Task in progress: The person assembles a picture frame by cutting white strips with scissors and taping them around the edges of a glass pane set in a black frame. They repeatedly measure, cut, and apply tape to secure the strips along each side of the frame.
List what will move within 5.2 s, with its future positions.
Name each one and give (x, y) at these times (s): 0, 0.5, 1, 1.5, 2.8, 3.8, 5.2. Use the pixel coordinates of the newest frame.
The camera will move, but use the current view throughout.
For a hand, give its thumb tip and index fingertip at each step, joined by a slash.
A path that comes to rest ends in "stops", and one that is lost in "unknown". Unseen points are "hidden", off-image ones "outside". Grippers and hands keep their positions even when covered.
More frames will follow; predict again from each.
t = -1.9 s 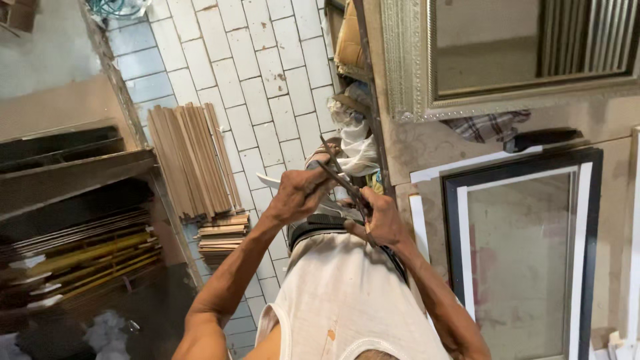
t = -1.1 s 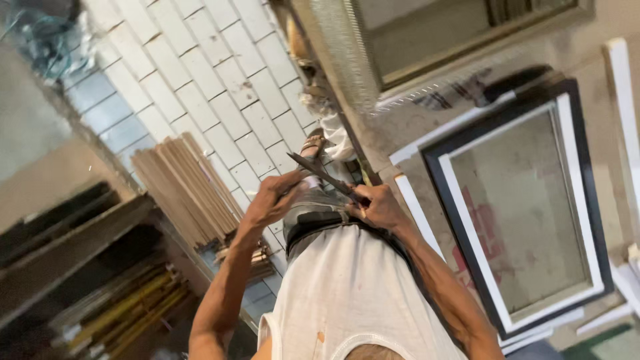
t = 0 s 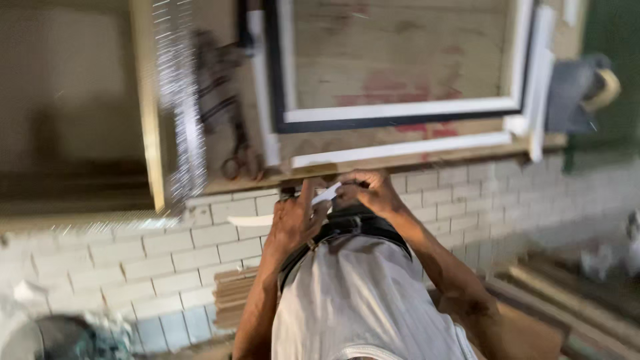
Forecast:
tapered white strip: (300, 208) (418, 145) (407, 141) (411, 141) (407, 141) stops
left hand: (326, 204)/(316, 178) (385, 151)/(390, 137) (379, 146)/(385, 134) (383, 149)/(385, 140) (383, 164)/(393, 144) (424, 154)/(417, 144) (279, 39)/(269, 12)
right hand: (343, 190)/(338, 180) (466, 147)/(465, 137) (449, 140)/(445, 132) (451, 144)/(452, 134) (446, 147)/(446, 135) (430, 122)/(424, 124) (429, 120)/(428, 108)

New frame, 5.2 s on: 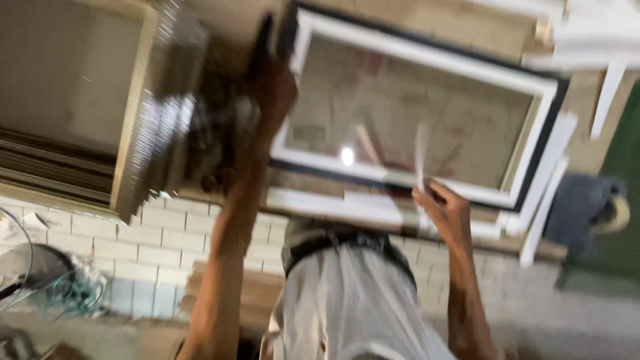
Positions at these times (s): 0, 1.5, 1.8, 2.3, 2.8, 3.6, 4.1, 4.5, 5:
short white strip: (420, 175) (538, 150) stops
left hand: (295, 77)/(292, 52) (531, 248)/(544, 241) (538, 256)/(577, 247) (521, 260)/(557, 251) (576, 227)/(565, 220) (520, 131)/(533, 103) (525, 126)/(537, 102) (529, 129)/(543, 103) (523, 122)/(543, 103)
right hand: (414, 193)/(419, 181) (558, 247)/(553, 242) (562, 258)/(560, 255) (553, 259)/(565, 257) (598, 244)/(592, 221) (569, 144)/(580, 128) (522, 150)/(562, 115) (562, 114)/(562, 100) (533, 134)/(557, 114)

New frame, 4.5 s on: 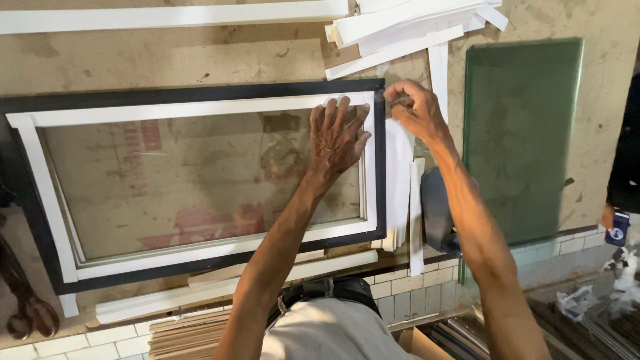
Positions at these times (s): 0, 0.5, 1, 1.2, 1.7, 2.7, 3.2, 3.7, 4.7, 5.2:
left hand: (367, 136)/(365, 108) (355, 132)/(364, 109) (349, 132)/(362, 110) (353, 126)/(361, 105) (359, 131)/(367, 115) (360, 126)/(363, 103) (349, 125)/(359, 103) (351, 123)/(359, 108) (349, 121)/(359, 104) (365, 118)/(355, 96)
right hand: (396, 108)/(389, 94) (373, 139)/(387, 112) (366, 149)/(392, 122) (365, 130)/(391, 102) (366, 131)/(390, 105) (365, 148)/(387, 118) (366, 148)/(388, 123) (363, 146)/(386, 120) (359, 140)/(392, 124) (366, 144)/(389, 122)

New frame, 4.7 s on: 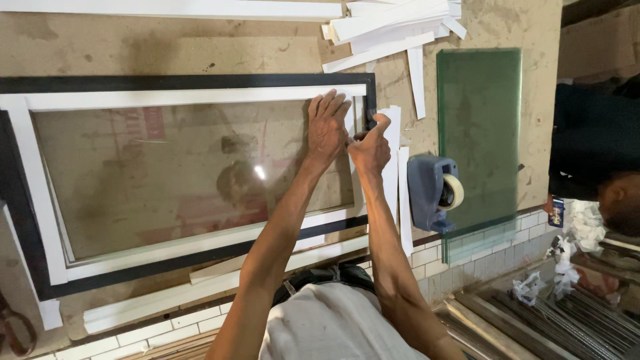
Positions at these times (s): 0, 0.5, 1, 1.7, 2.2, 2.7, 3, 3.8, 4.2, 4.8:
short white strip: (355, 160) (355, 156) (333, 156) (360, 154) stops
left hand: (339, 116)/(348, 101) (354, 113)/(345, 93) (342, 117)/(343, 101) (353, 127)/(355, 107) (354, 128)/(354, 107) (354, 130)/(341, 106) (355, 130)/(349, 96) (355, 127)/(352, 83) (355, 128)/(346, 69) (365, 222)/(376, 200)
right hand: (347, 136)/(376, 119) (354, 138)/(376, 115) (338, 161)/(371, 135) (356, 173)/(388, 144) (385, 104)/(373, 99) (361, 90)/(354, 87) (363, 92)/(354, 86) (438, 124)/(443, 102) (456, 216)/(461, 203) (435, 218)/(427, 212)

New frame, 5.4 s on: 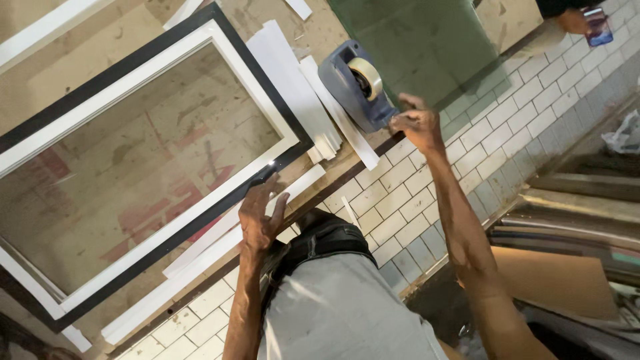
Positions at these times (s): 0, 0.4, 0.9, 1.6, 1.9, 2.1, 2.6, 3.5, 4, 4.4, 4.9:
left hand: (286, 193)/(274, 174) (294, 189)/(289, 177) (306, 170)/(307, 162) (288, 160)/(285, 155) (281, 157)/(280, 154) (282, 154)/(280, 144) (275, 159)/(286, 136) (278, 162)/(300, 143) (282, 159)/(300, 148) (297, 143)/(297, 146) (301, 150)/(291, 140)
right hand: (392, 122)/(394, 120) (410, 128)/(399, 125) (342, 174)/(317, 165) (335, 148)/(311, 130) (294, 167)/(292, 153) (303, 159)/(301, 155) (317, 164)/(320, 147) (306, 175)/(299, 156) (309, 182)/(315, 164) (363, 187)/(364, 176) (395, 100)/(389, 102)

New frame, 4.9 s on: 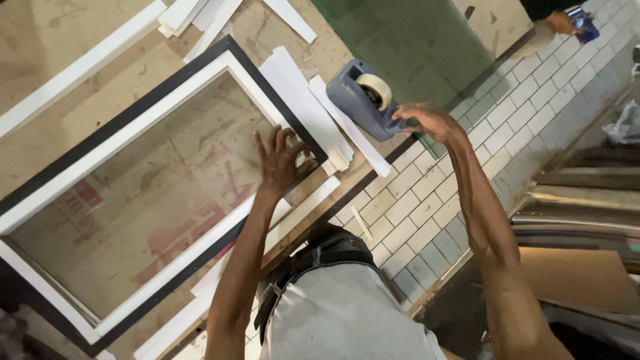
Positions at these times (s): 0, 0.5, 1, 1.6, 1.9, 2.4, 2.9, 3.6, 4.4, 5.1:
left hand: (315, 164)/(306, 155) (328, 173)/(322, 161) (340, 192)/(337, 180) (307, 166)/(299, 154) (229, 197)/(229, 196) (107, 323)/(89, 336) (113, 299)/(72, 322) (107, 312)/(73, 336) (131, 295)/(139, 289) (114, 304)/(131, 303)
right hand: (401, 110)/(395, 112) (403, 122)/(402, 122) (407, 127)/(405, 128) (344, 136)/(312, 144) (232, 169)/(223, 141) (114, 284)/(81, 288) (127, 281)/(90, 283) (125, 288)/(82, 286) stops

